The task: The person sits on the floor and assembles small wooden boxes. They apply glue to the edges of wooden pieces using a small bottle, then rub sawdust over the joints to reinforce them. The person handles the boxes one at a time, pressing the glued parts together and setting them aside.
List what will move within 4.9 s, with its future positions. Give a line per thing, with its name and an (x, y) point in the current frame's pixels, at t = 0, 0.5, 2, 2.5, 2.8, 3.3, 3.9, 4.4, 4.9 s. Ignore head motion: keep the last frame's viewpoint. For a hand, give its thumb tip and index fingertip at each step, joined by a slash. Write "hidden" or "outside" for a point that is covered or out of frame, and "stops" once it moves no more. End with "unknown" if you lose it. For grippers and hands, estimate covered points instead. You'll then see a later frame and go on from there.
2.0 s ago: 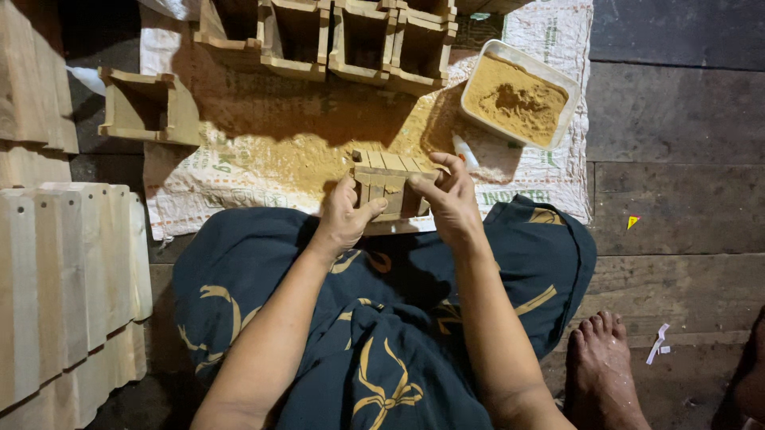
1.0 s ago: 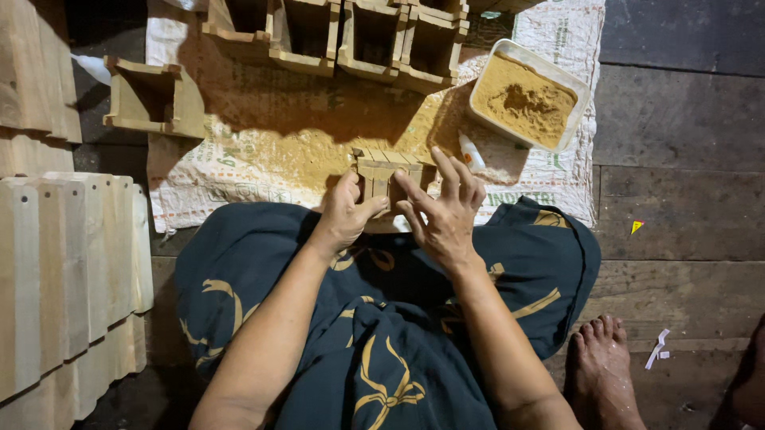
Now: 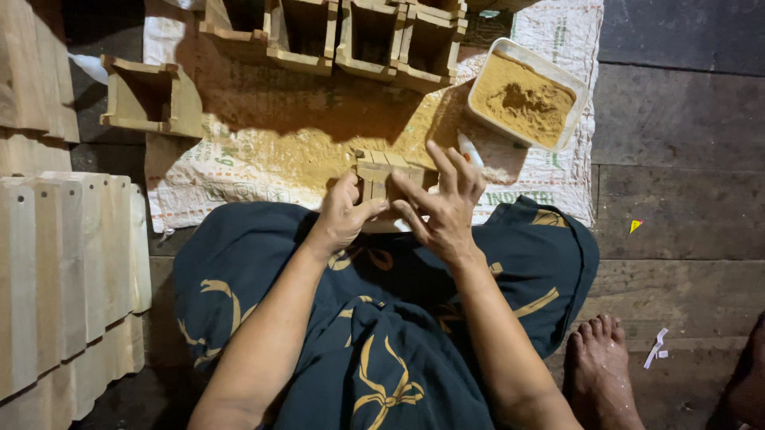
left hand: (404, 204)/(378, 196) (404, 208)/(377, 202) (391, 213)/(370, 207) (383, 218)/(390, 195) (370, 219)/(384, 178) (380, 216)/(390, 191) (382, 217)/(367, 206) (391, 213)/(367, 203) (386, 199)/(370, 179)
right hand: (394, 208)/(395, 183) (392, 205)/(393, 179) (502, 120)/(502, 114) (384, 174)/(384, 176) (371, 200)/(369, 185) (373, 200)/(370, 170) (386, 211)/(379, 187) (400, 205)/(396, 194) (422, 196)/(425, 188)

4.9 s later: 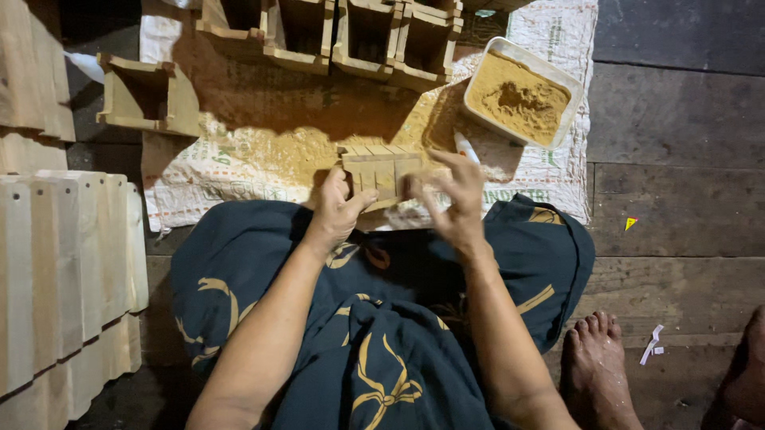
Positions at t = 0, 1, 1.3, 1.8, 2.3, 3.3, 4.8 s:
small white glue bottle with red label: (466, 149) (437, 172) (390, 183) (373, 184) (372, 185) (374, 186) (408, 180)
left hand: (382, 197)/(365, 178) (377, 198)/(366, 174) (381, 205)/(372, 183) (385, 207)/(380, 181) (387, 206)/(380, 185) (391, 204)/(378, 190) (393, 210)/(376, 190)
right hand: (417, 194)/(419, 186) (432, 188)/(445, 173) (391, 199)/(400, 183) (380, 196)/(382, 182) (379, 195)/(380, 186) (382, 195)/(382, 188) (413, 191)/(417, 183)

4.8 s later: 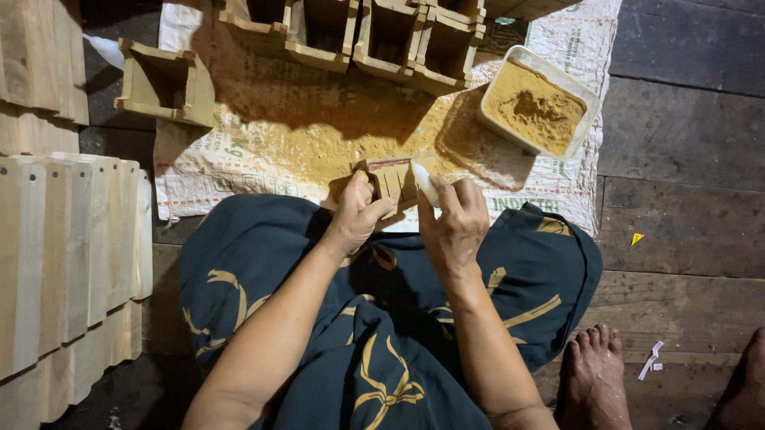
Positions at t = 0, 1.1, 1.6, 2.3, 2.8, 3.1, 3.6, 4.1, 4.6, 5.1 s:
small slatted wooden box: (397, 183) (401, 181) (364, 142) (335, 124) (347, 143) (362, 164) (375, 174) (384, 177) (353, 159) (354, 148)
small white glue bottle with red label: (424, 183) (448, 181) (496, 162) (505, 162) stops
left hand: (407, 211)/(392, 191) (405, 205)/(383, 189) (380, 195)/(374, 164) (343, 173)/(335, 142) (345, 177)/(329, 159) (352, 183)/(345, 159) (336, 163)/(359, 178) (387, 193)/(379, 175) (333, 150)/(341, 161) (340, 153)/(344, 151)
right hand: (428, 195)/(434, 187) (449, 193)/(456, 184) (488, 176)/(503, 173) (498, 177)/(512, 167) (496, 182)/(549, 175) (402, 200)/(416, 171) (388, 189)/(398, 199) (418, 171)/(410, 193) (500, 116)/(506, 106) (430, 161)/(433, 158)

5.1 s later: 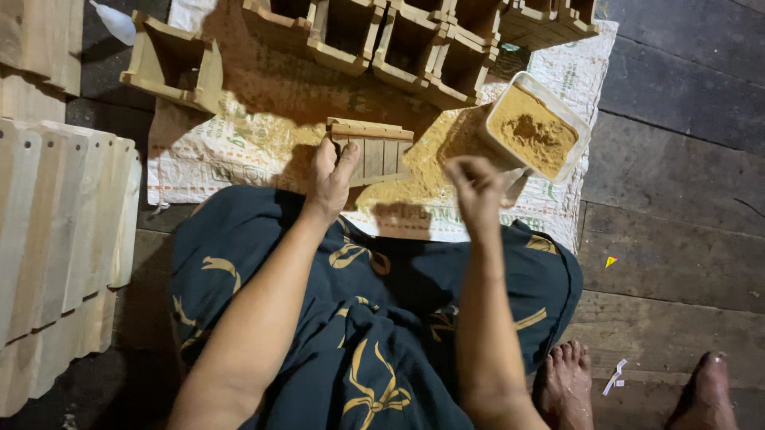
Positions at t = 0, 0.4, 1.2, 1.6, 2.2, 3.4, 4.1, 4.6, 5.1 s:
left hand: (356, 156)/(358, 154) (363, 145)/(362, 151) (368, 155)/(367, 148) (367, 159)/(365, 148) (369, 152)/(366, 144) (340, 150)/(339, 136) (352, 144)/(354, 131) (349, 144)/(342, 131) (343, 130)/(335, 125)
right hand: (440, 172)/(444, 170) (406, 185)/(416, 178) (405, 189)/(418, 177) (410, 188)/(419, 179) (402, 192)/(428, 171) (420, 203)/(438, 187) (411, 176)/(416, 180) (389, 190)/(400, 169) (426, 187)/(432, 177)

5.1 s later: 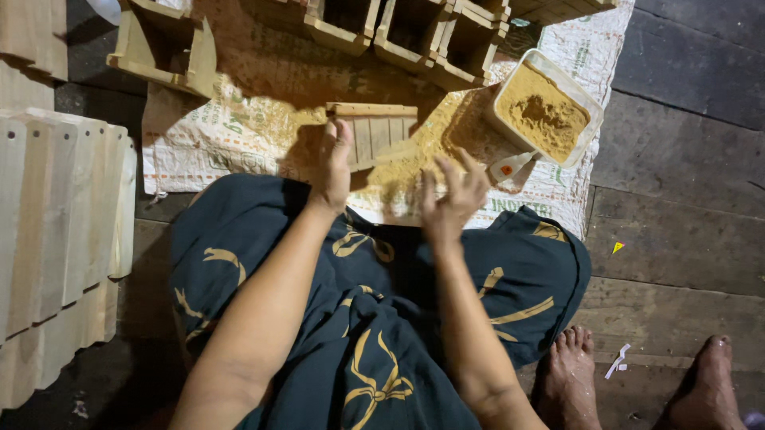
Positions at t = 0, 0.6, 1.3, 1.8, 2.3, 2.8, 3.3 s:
small slatted wooden box: (374, 134) (371, 131) (374, 131) (377, 130) (375, 127) (376, 128) (390, 133)
left hand: (342, 117)/(334, 110) (337, 122)/(342, 110) (343, 118)/(340, 102) (344, 128)/(357, 111) (342, 117)/(353, 128) (341, 113)/(358, 130) (359, 126)/(367, 147)
right hand: (429, 175)/(435, 164) (411, 163)/(422, 162) (370, 177)/(372, 164) (359, 189)/(364, 168) (418, 176)/(433, 156) (414, 153)/(415, 157) (407, 158)/(413, 160)

